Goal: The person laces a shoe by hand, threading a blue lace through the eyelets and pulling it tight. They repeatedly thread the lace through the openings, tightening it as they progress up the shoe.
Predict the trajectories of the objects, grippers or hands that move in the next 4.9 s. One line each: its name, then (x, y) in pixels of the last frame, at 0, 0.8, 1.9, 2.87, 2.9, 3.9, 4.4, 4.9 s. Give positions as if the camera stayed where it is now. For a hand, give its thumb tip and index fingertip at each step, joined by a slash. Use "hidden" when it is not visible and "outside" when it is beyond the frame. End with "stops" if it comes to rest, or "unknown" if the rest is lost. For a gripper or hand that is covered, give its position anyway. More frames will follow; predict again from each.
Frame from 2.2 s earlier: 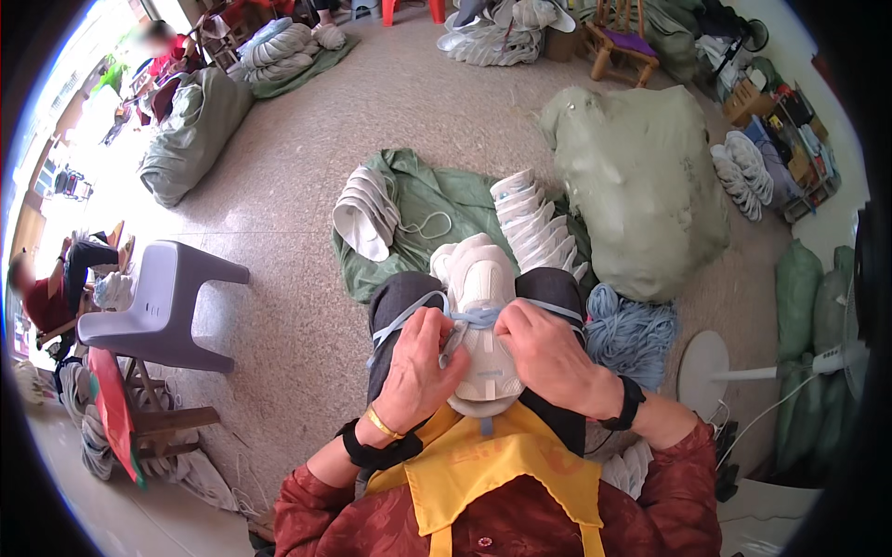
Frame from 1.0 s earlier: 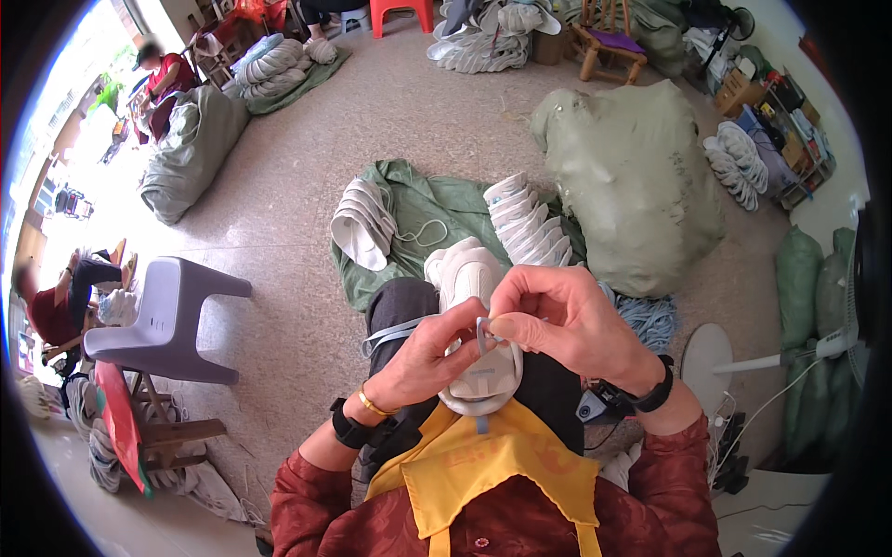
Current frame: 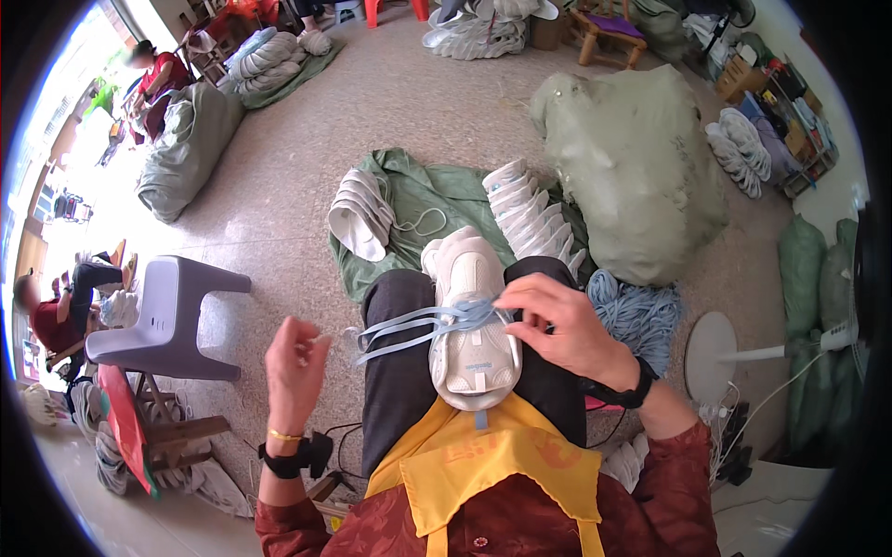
left hand: (325, 340)/(313, 338) (419, 319)/(416, 310) (452, 334)/(442, 321) (452, 346)/(440, 343) (452, 346)/(440, 343) (372, 390)/(362, 390) (366, 364)/(358, 361) (375, 486)/(339, 434)
right hand: (509, 329)/(505, 307) (596, 338)/(604, 336) (681, 333)/(682, 338) (523, 301)/(528, 297) (526, 302)/(531, 297) (524, 338)/(523, 323) (525, 331)/(525, 320) (556, 308)/(556, 299)

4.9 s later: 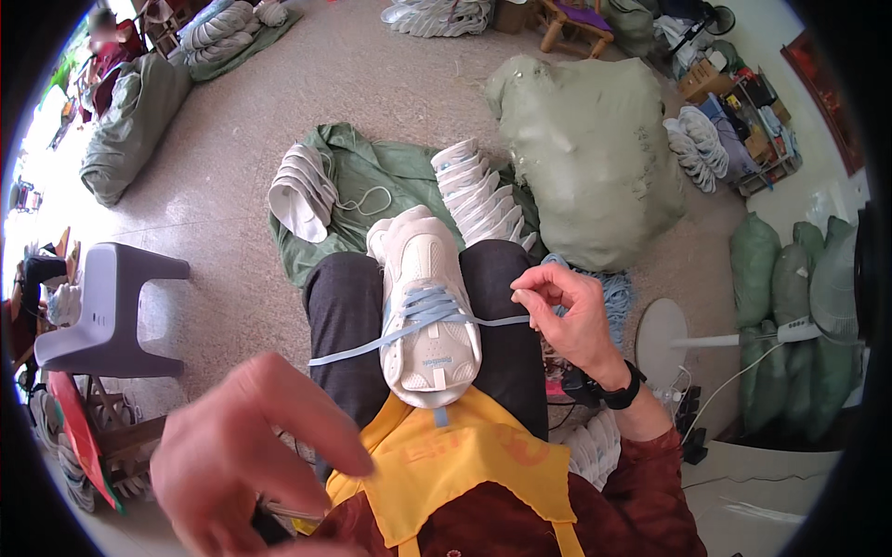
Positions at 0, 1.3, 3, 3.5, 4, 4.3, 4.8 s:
left hand: (358, 537)/(299, 471) outside unknown
right hand: (519, 297)/(519, 287) outside unknown

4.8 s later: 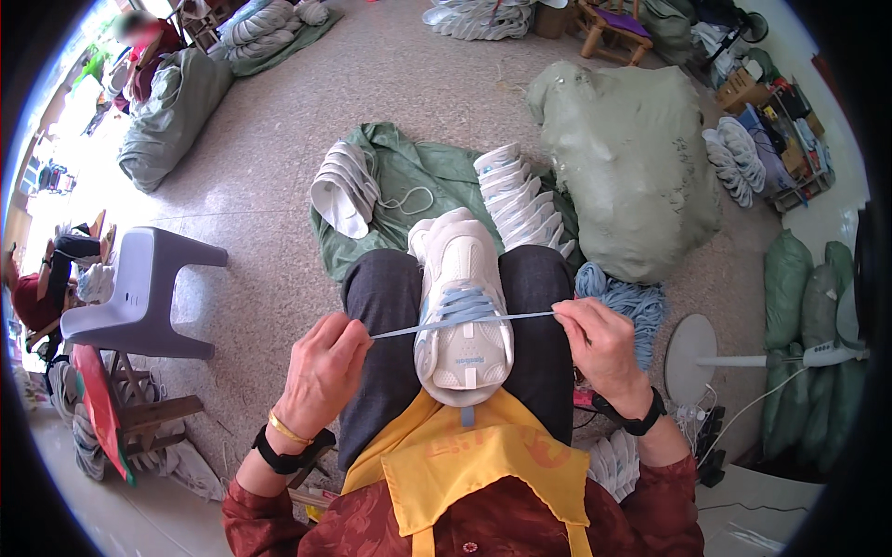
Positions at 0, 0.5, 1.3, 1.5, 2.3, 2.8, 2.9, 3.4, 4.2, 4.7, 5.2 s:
left hand: (366, 344)/(359, 345) (268, 329)/(262, 330) (167, 329)/(163, 331) (161, 329)/(158, 329) (212, 304)/(213, 309) (402, 337)/(392, 336) (402, 335)/(394, 335) (401, 333)/(397, 334) (407, 320)/(399, 320) (424, 318)/(416, 319) (428, 326)/(417, 323)
right hand: (560, 317)/(561, 307) (627, 295)/(623, 289) (681, 299)/(677, 295) (687, 304)/(683, 299) (646, 254)/(641, 258) (510, 290)/(509, 289) (510, 296)/(510, 295) (511, 306)/(515, 303) (500, 312)/(512, 304) (507, 312)/(520, 304) (512, 310)/(520, 303)

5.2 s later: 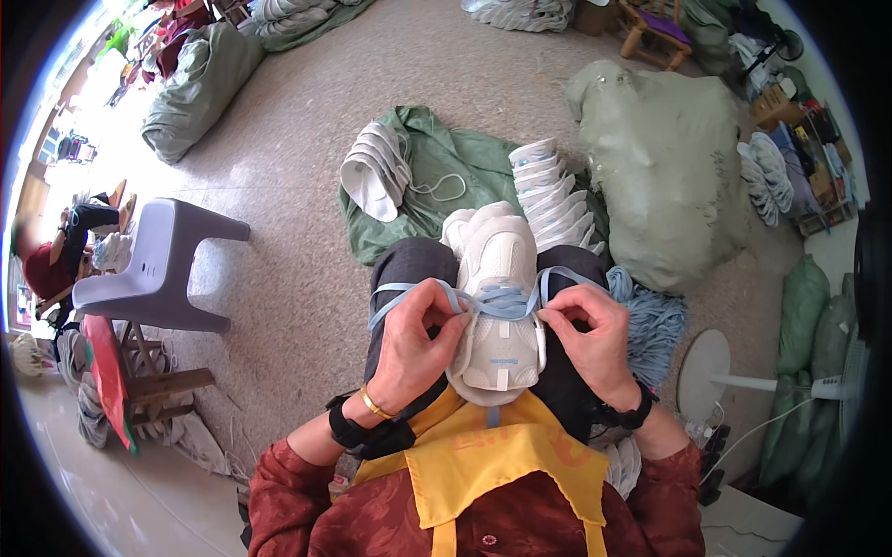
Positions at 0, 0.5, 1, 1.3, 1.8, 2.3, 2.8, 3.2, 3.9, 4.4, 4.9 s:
blue shoelace: (500, 301) (500, 300) (500, 301) (501, 300) (489, 298) (491, 302) (512, 319) (500, 306) stops
left hand: (459, 320)/(449, 316) (463, 317)/(450, 312) (464, 317)/(455, 316) (471, 330)/(458, 321) (463, 339)/(461, 319) (459, 320)/(460, 303) (508, 320)/(507, 314) (300, 307)/(295, 321) (457, 307)/(444, 293) (461, 323)/(451, 312) (468, 331)/(458, 322)
right hand: (546, 311)/(555, 305) (541, 331)/(541, 310) (543, 336)/(538, 321) (541, 336)/(535, 323) (487, 337)/(495, 324) (512, 329)/(518, 323) (537, 320)/(537, 322) (678, 314)/(679, 326) (554, 342)/(557, 335) (575, 345)/(581, 350) (571, 299)/(572, 283)

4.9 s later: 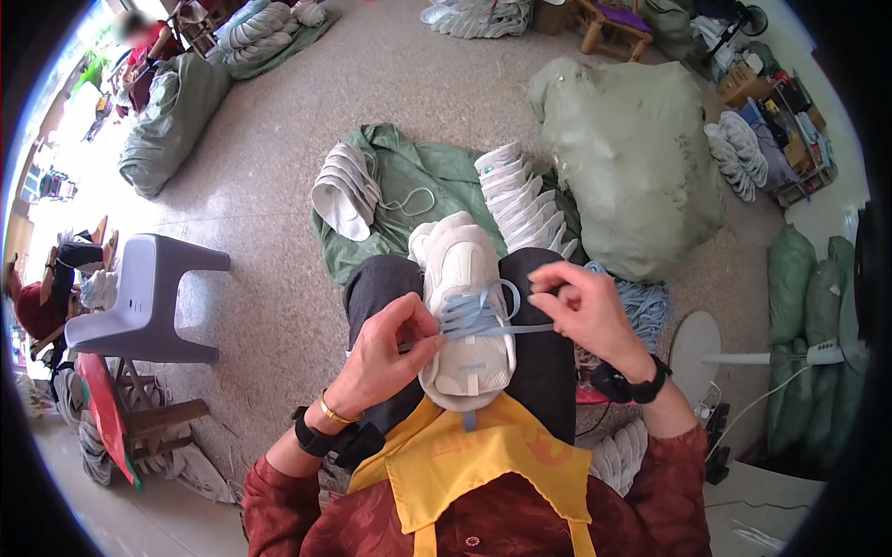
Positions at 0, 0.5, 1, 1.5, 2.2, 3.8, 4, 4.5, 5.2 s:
blue shoelace: (470, 316) (470, 315) (471, 317) (468, 318) (467, 319) (479, 322) (463, 339) (464, 318) (462, 318)
left hand: (439, 341)/(427, 332) (439, 343)/(426, 339) (435, 344)/(421, 336) (405, 359)/(389, 352) (312, 387)/(296, 380) (443, 317)/(444, 308) (490, 346)/(490, 335) (366, 289)/(353, 293) (401, 335)/(413, 321)
right hand: (538, 300)/(539, 284) (506, 290)/(511, 280) (544, 304)/(543, 293) (524, 343)/(525, 337) (518, 334)/(518, 317) (513, 354)/(506, 351) (510, 350)/(503, 346) (588, 361)/(581, 358) (490, 368)/(493, 358)

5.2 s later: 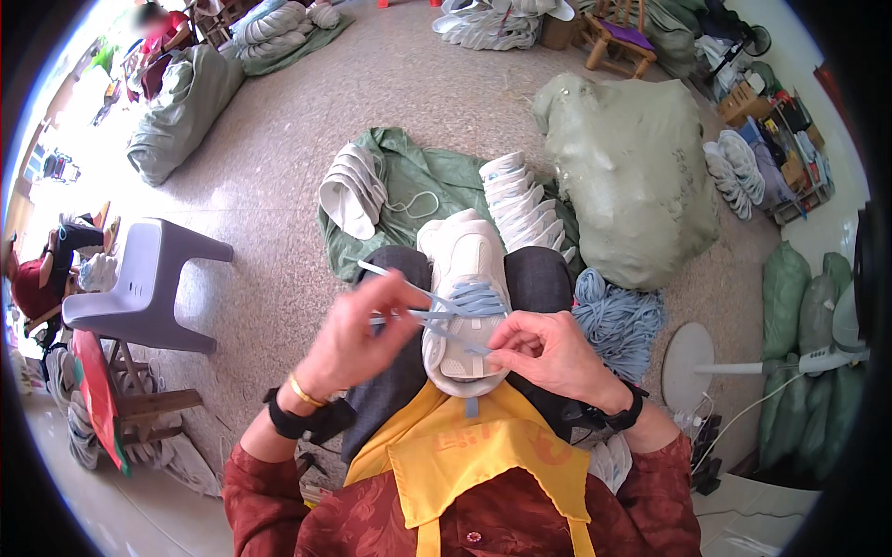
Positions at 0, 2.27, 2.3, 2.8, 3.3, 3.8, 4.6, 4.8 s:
left hand: (409, 320)/(421, 307) (459, 333)/(455, 327) (459, 335)/(455, 328) (465, 328)/(465, 321) (466, 322)/(464, 316) (449, 327)/(454, 312) (312, 262)/(313, 252) (347, 274)/(350, 265)
right hand: (493, 356)/(495, 347) (486, 372)/(487, 367) (486, 372)/(487, 367) (485, 370)/(487, 366) (495, 326)/(497, 318) (520, 320)/(528, 309) (558, 296)/(560, 299) (616, 270)/(608, 279)

